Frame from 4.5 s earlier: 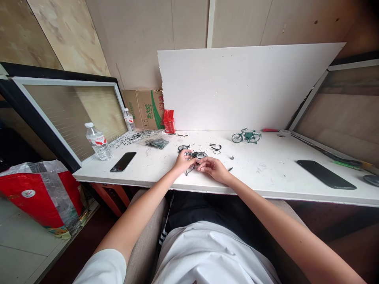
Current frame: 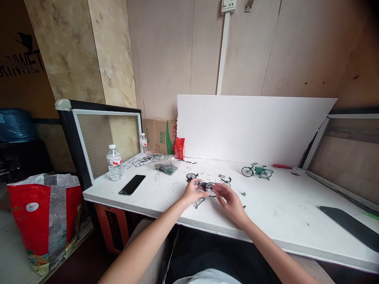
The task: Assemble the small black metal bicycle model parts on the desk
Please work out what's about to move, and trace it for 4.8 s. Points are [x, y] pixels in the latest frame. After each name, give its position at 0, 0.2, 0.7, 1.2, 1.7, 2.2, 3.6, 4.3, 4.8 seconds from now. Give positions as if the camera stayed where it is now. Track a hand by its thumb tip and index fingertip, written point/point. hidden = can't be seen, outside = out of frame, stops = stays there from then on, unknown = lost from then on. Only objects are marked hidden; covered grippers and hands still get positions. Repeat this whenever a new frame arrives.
right hand: [217, 193]/[215, 185] [217, 193]/[219, 181] [219, 190]/[220, 181] [215, 192]/[219, 180] [215, 192]/[216, 190] [213, 192]/[216, 193] [215, 192]/[214, 191] stops

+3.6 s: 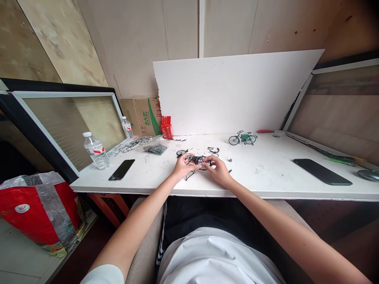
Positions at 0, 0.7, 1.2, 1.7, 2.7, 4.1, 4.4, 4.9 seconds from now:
right hand: [203, 163]/[203, 162] [203, 164]/[203, 161] [203, 163]/[202, 162] [204, 163]/[202, 162] [212, 165]/[212, 155] [210, 165]/[209, 156] stops

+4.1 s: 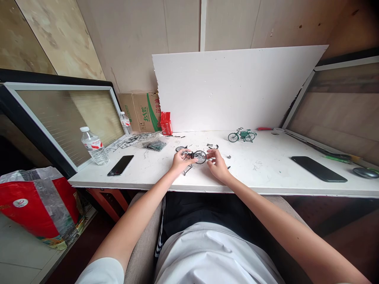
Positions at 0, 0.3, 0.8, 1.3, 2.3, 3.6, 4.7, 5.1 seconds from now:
partly assembled black model bicycle frame with wheel: [194, 158] [194, 158] [193, 158] [193, 158] [193, 158] [194, 158] [185, 150] [167, 139]
left hand: [198, 160]/[190, 151] [198, 160]/[190, 151] [198, 160]/[190, 151] [198, 160]/[190, 151] [198, 160]/[190, 151] [199, 161]/[192, 152] [191, 154]/[183, 145] [173, 142]/[164, 134]
right hand: [209, 161]/[208, 153] [208, 162]/[207, 153] [208, 162]/[207, 154] [208, 162]/[207, 154] [208, 162]/[206, 154] [205, 158]/[206, 152] [214, 157]/[212, 149] [219, 158]/[218, 150]

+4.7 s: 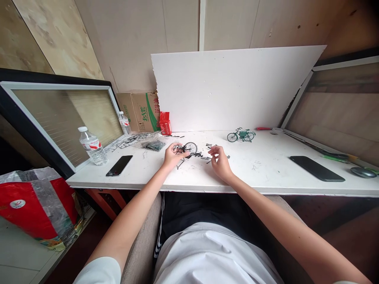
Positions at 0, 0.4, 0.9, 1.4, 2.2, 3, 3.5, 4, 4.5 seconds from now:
partly assembled black model bicycle frame with wheel: [184, 150] [166, 139] [165, 140] [167, 141] [168, 138] [174, 142] [188, 152] [191, 156] [193, 157]
left hand: [190, 154]/[182, 145] [172, 142]/[163, 134] [171, 143]/[164, 135] [172, 145]/[166, 136] [174, 142]/[166, 133] [179, 144]/[171, 137] [191, 155]/[184, 146] [193, 159]/[190, 152] [194, 160]/[191, 153]
right hand: [213, 157]/[211, 149] [218, 158]/[217, 150] [214, 160]/[213, 151] [194, 148]/[193, 149] [190, 151]/[186, 149] [193, 147]/[191, 149] [200, 157]/[198, 158] [200, 161]/[197, 162] [201, 161]/[199, 162]

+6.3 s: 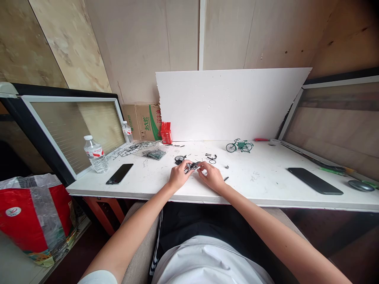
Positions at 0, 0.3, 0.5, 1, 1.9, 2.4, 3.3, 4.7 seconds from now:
right hand: [200, 170]/[198, 166] [200, 170]/[197, 165] [200, 171]/[197, 166] [200, 171]/[198, 166] [198, 170]/[199, 171] [198, 169]/[201, 177] [198, 170]/[201, 174] [198, 171]/[201, 177]

